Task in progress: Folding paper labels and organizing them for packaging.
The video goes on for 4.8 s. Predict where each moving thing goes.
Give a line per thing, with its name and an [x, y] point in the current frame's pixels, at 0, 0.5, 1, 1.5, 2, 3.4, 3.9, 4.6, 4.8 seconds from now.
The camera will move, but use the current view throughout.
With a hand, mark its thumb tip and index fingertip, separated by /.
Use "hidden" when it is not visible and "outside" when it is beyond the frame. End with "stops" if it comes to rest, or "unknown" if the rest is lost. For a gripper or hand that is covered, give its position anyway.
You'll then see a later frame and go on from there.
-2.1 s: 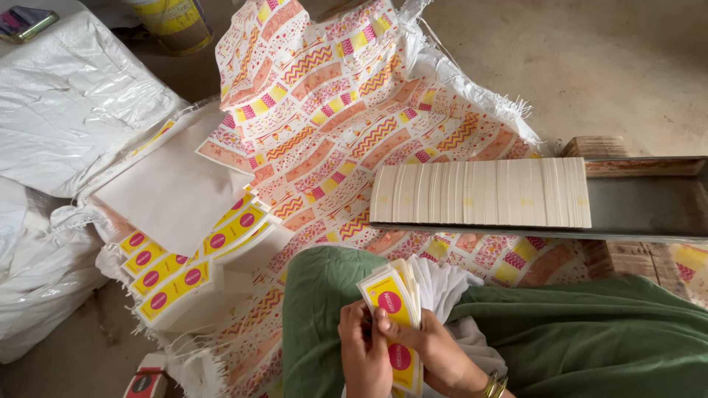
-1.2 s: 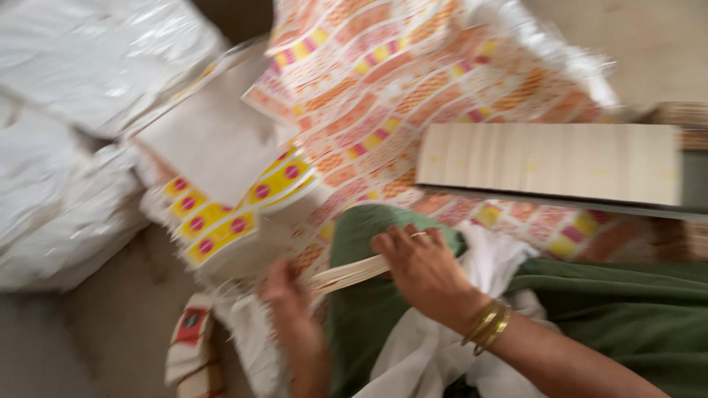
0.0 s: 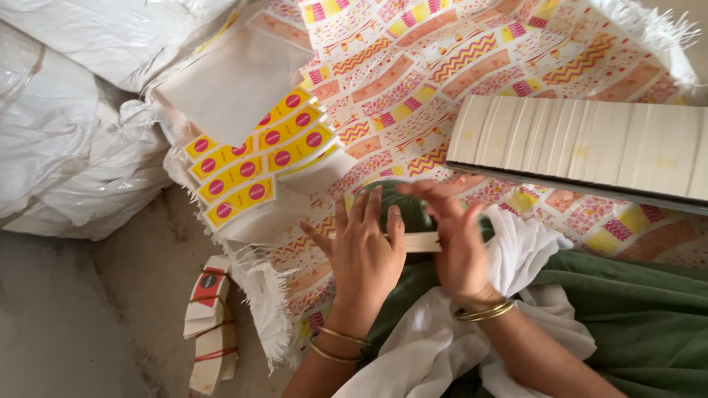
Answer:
stack of yellow paper labels: [414, 242] [396, 235] [384, 232] [386, 235] hidden [386, 234] [387, 233] [401, 239] [402, 233]
left hand: [394, 212]/[375, 192] [382, 229]/[368, 195] [340, 226]/[327, 199] [304, 250]/[310, 214] [381, 196]/[365, 163] [374, 239]/[377, 223] [325, 250]/[337, 208] [397, 196]/[389, 184] [391, 217]/[396, 185]
right hand: [474, 208]/[412, 191] [417, 249]/[409, 222] [395, 243]/[386, 213] [398, 246]/[387, 220] [393, 245]/[389, 228] [384, 250]/[392, 223] [389, 246]/[399, 230] [409, 251]/[423, 231] [410, 245]/[432, 232]

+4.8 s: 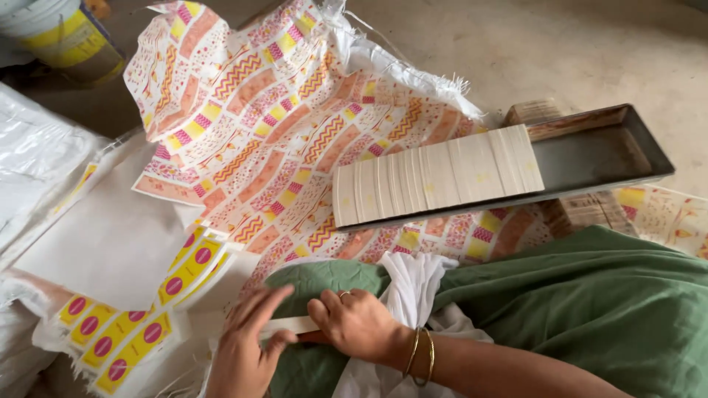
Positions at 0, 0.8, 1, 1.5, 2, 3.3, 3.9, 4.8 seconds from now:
stack of yellow paper labels: [297, 325] [559, 145] [529, 158] [527, 158] [522, 161] [517, 169] [513, 167] hidden
left hand: [280, 314]/[275, 281] [450, 213]/[445, 181] [440, 230]/[444, 205] [540, 176]/[524, 136] [535, 198]/[532, 154] [528, 150]/[515, 113] [517, 159]/[507, 129] [389, 198]/[381, 178]
right hand: [310, 332]/[325, 310] [559, 142]/[567, 145] [537, 159]/[550, 165] [525, 146]/[527, 151] [530, 142]/[530, 142] [522, 168]/[514, 144] [514, 164]/[504, 148] unknown

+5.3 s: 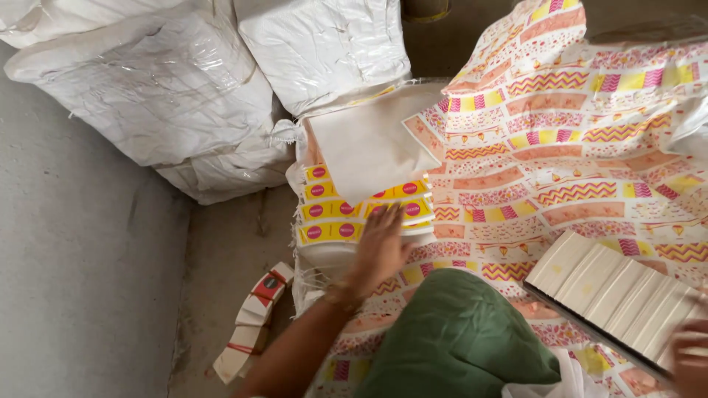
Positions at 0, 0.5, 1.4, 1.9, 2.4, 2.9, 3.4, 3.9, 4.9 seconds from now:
stack of yellow paper labels: [398, 208] [390, 204] [396, 200] [390, 202] [381, 193] [414, 183] [467, 168] [533, 325] outside
left hand: [414, 243]/[401, 206] [409, 226]/[412, 188] [397, 198]/[395, 185] [353, 188]/[358, 168] [350, 188]/[346, 176] [351, 185]/[347, 175] [352, 186]/[347, 176] [351, 186]/[349, 186] outside
right hand: [652, 330]/[654, 296] [538, 328]/[542, 300] [471, 239]/[451, 228] [415, 177]/[432, 188] [401, 159]/[416, 164] [429, 152]/[431, 163] [482, 151]/[487, 161] [579, 296]/[571, 298] outside

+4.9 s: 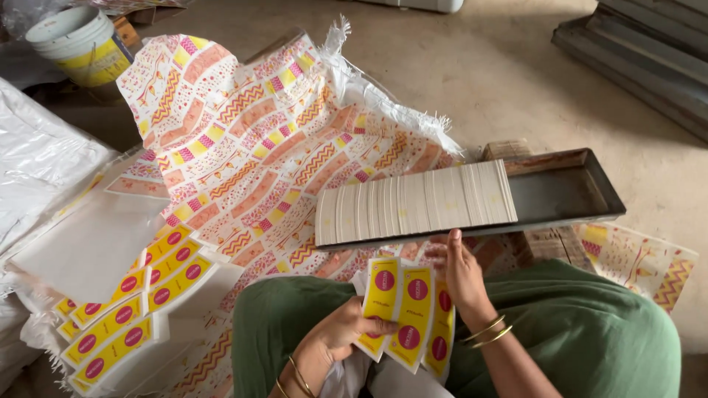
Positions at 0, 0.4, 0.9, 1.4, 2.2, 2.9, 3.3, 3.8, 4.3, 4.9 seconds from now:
stack of yellow paper labels: [407, 314] [394, 290] [369, 275] [413, 261] [403, 284] [265, 336] [264, 337] [283, 327] [283, 328] [248, 330]
left hand: [395, 328]/[406, 312] [380, 301]/[386, 286] [359, 273]/[360, 262] [406, 268]/[392, 260] [399, 269]/[378, 233] [198, 377]/[214, 334] [217, 374]/[225, 333] [252, 294]/[251, 287] [251, 303]/[249, 286] [239, 339]/[237, 318]
right hand: [454, 235]/[431, 246] [420, 263]/[421, 274] [437, 248]/[435, 253] [413, 269]/[429, 261] [403, 275]/[396, 261] [285, 342]/[274, 315] [285, 341]/[270, 320] [305, 300]/[293, 270] [249, 350]/[253, 292] [260, 340]/[253, 313]

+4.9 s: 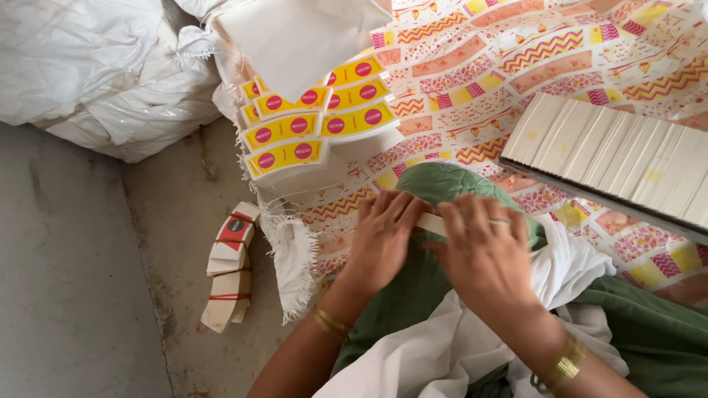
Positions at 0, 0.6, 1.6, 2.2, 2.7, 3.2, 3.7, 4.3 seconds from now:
stack of yellow paper labels: [431, 224] [424, 221] outside outside hidden hidden hidden hidden
stack of yellow paper labels: hidden hidden hidden hidden hidden [311, 121] [290, 114] [282, 105]
left hand: [416, 227]/[427, 206] [388, 223]/[393, 186] outside outside [707, 158]/outside [340, 123]/[310, 108] [272, 123]/[256, 100] [263, 129]/[238, 96]
right hand: [437, 240]/[446, 210] [429, 231]/[441, 215] outside outside unknown

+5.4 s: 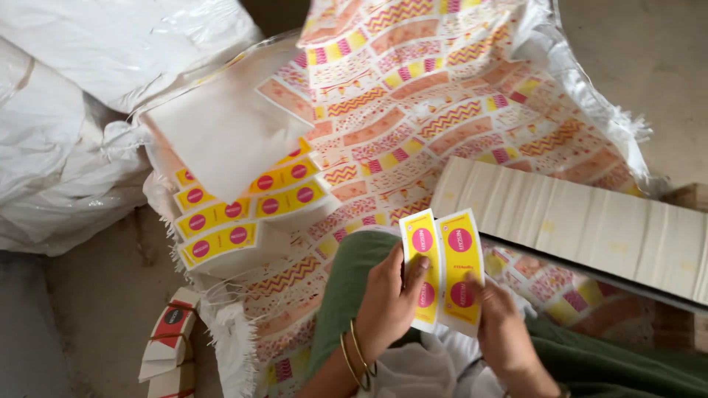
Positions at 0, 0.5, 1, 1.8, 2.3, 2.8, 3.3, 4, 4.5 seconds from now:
stack of yellow paper labels: [442, 271] [466, 283] [485, 285] [450, 303] [454, 304] [446, 303] [462, 302] [498, 293] [464, 302]
small bunch of yellow paper labels: [212, 206] [212, 206] [212, 206] [232, 197] [231, 197] [379, 300] [431, 320] [354, 307] [452, 317]
left hand: [427, 259]/[422, 249] [450, 270]/[453, 264] [482, 281]/[468, 264] [243, 239]/[226, 186] [234, 238]/[225, 195] [366, 291]/[364, 277] [404, 294]/[393, 290] [338, 277]/[340, 268] [438, 292]/[424, 278]
right hand: [472, 280]/[452, 275] [497, 277]/[479, 273] [531, 278]/[482, 264] [452, 300]/[443, 289] [456, 299]/[448, 288] [443, 296]/[430, 287] [429, 312]/[428, 293] [461, 305]/[457, 290] [472, 293]/[447, 286]

